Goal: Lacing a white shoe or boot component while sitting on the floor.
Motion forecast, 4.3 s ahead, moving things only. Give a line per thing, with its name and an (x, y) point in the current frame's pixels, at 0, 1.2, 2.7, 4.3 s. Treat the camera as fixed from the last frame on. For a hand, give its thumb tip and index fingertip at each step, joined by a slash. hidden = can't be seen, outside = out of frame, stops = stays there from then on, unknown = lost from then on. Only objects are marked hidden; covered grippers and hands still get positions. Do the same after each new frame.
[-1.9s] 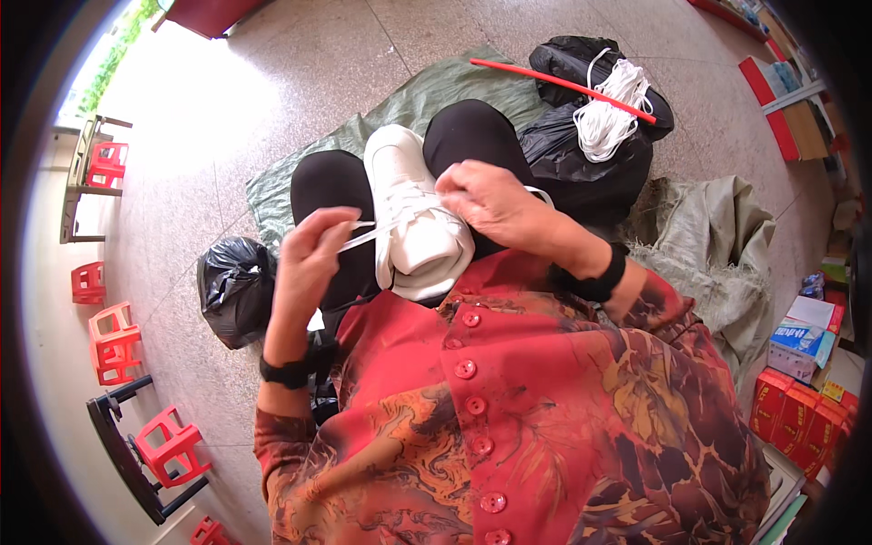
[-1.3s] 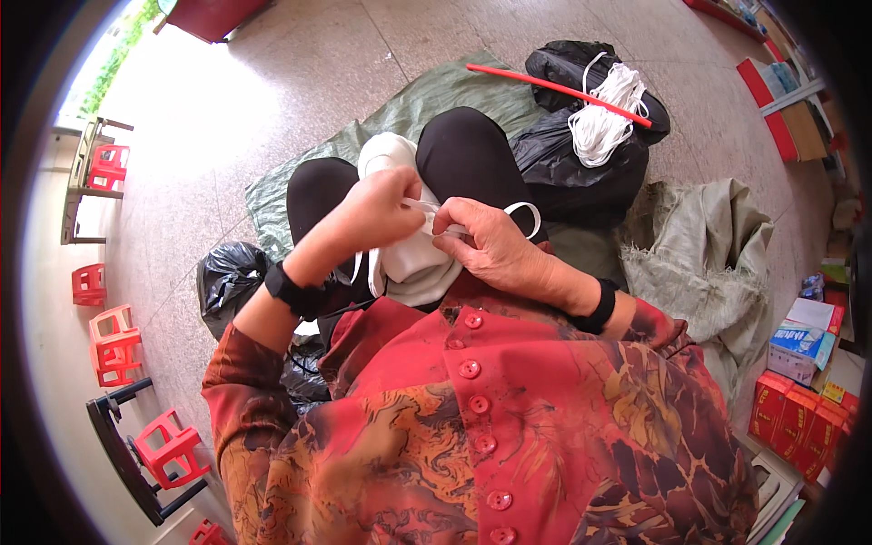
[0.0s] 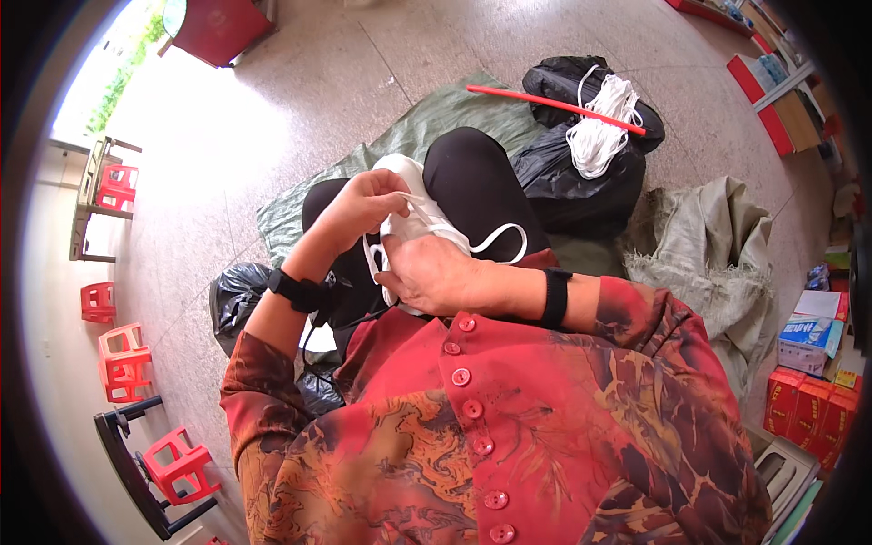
white shoelace: (425, 218) (407, 235) (412, 233) (416, 236)
left hand: (400, 197)/(404, 194) (212, 289)/(214, 297) (326, 250)/(327, 259) (402, 269)/(397, 266)
right hand: (380, 278)/(396, 254) (642, 79)/(638, 70) (444, 220)/(441, 213) (445, 235)/(442, 223)

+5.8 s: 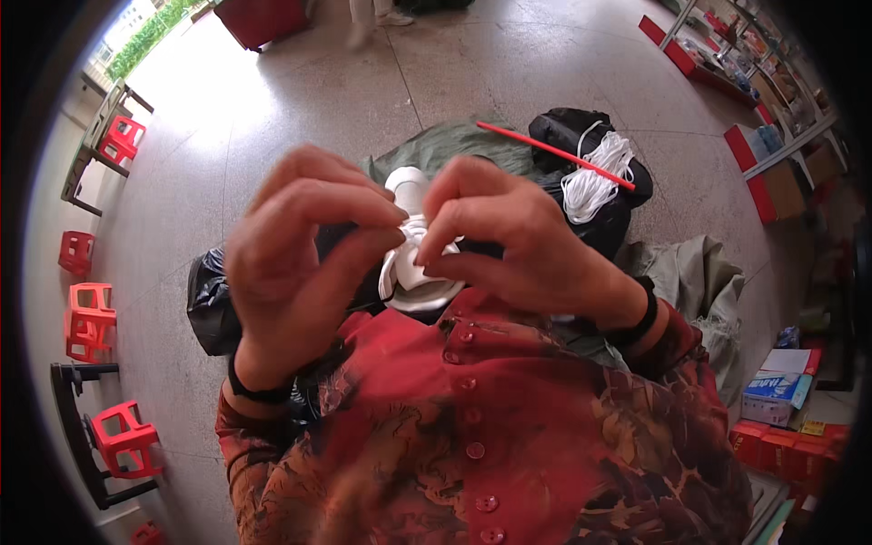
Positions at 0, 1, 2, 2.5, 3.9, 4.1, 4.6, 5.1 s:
white shoelace: (413, 234) (433, 258) (441, 241) (439, 222) (424, 246) stops
left hand: (397, 235)/(398, 220) (404, 242)/(398, 249) (432, 235)/(429, 228) (459, 234)/(460, 235) (379, 270)/(381, 263) (378, 269)/(380, 265) (388, 273)/(393, 267) (397, 281)/(391, 267)
right hand: (428, 273)/(427, 261) (531, 228)/(554, 269) (424, 297)/(427, 281) (466, 186)/(473, 193) (464, 253)/(464, 253) (463, 251)/(466, 252) (452, 254)/(460, 255) (452, 269)/(460, 254)

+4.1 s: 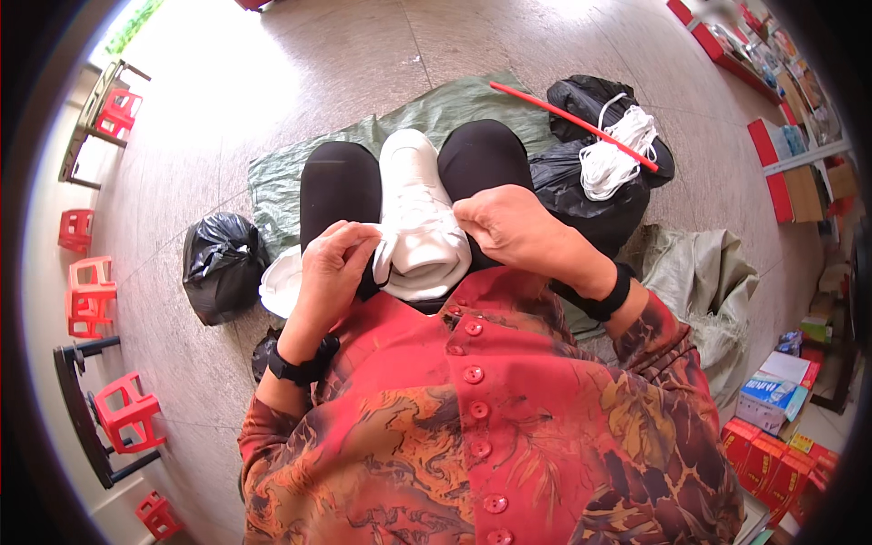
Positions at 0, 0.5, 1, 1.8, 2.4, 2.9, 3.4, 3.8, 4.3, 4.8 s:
white sneaker upper: (418, 218) (418, 217) (420, 213) (414, 200) (422, 211) (424, 226) (431, 222) (423, 216) stops
white shoelace: (420, 218) (416, 213) (422, 217) (427, 220) (431, 217) (422, 234) (448, 243) (438, 238) (437, 220) (431, 219)
left hand: (372, 241)/(374, 236) (383, 246)/(389, 240) (393, 255)/(387, 239) (414, 256)/(419, 245) (400, 257)/(399, 251) (414, 196)/(398, 126) (368, 246)/(374, 262) (405, 245)/(390, 231) (424, 220)/(410, 213) (416, 187)/(417, 189)
right hand: (468, 224)/(472, 224) (456, 226)/(465, 228) (455, 243)/(465, 226) (437, 302)/(429, 290) (483, 272)/(484, 261) (412, 270)/(412, 260) (535, 233)/(555, 280) (592, 228)/(600, 277) (445, 280)/(439, 267) (422, 282)/(435, 277)

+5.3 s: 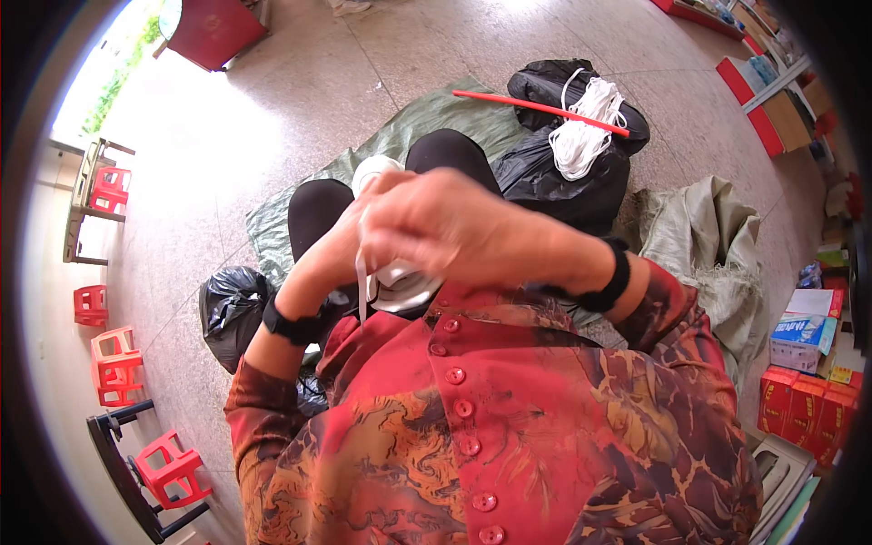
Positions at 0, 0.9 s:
white shoelace: (364, 266) (392, 246)
left hand: (418, 234)/(425, 211) (266, 260)/(275, 281)
right hand: (372, 251)/(388, 248) (451, 243)/(449, 246)

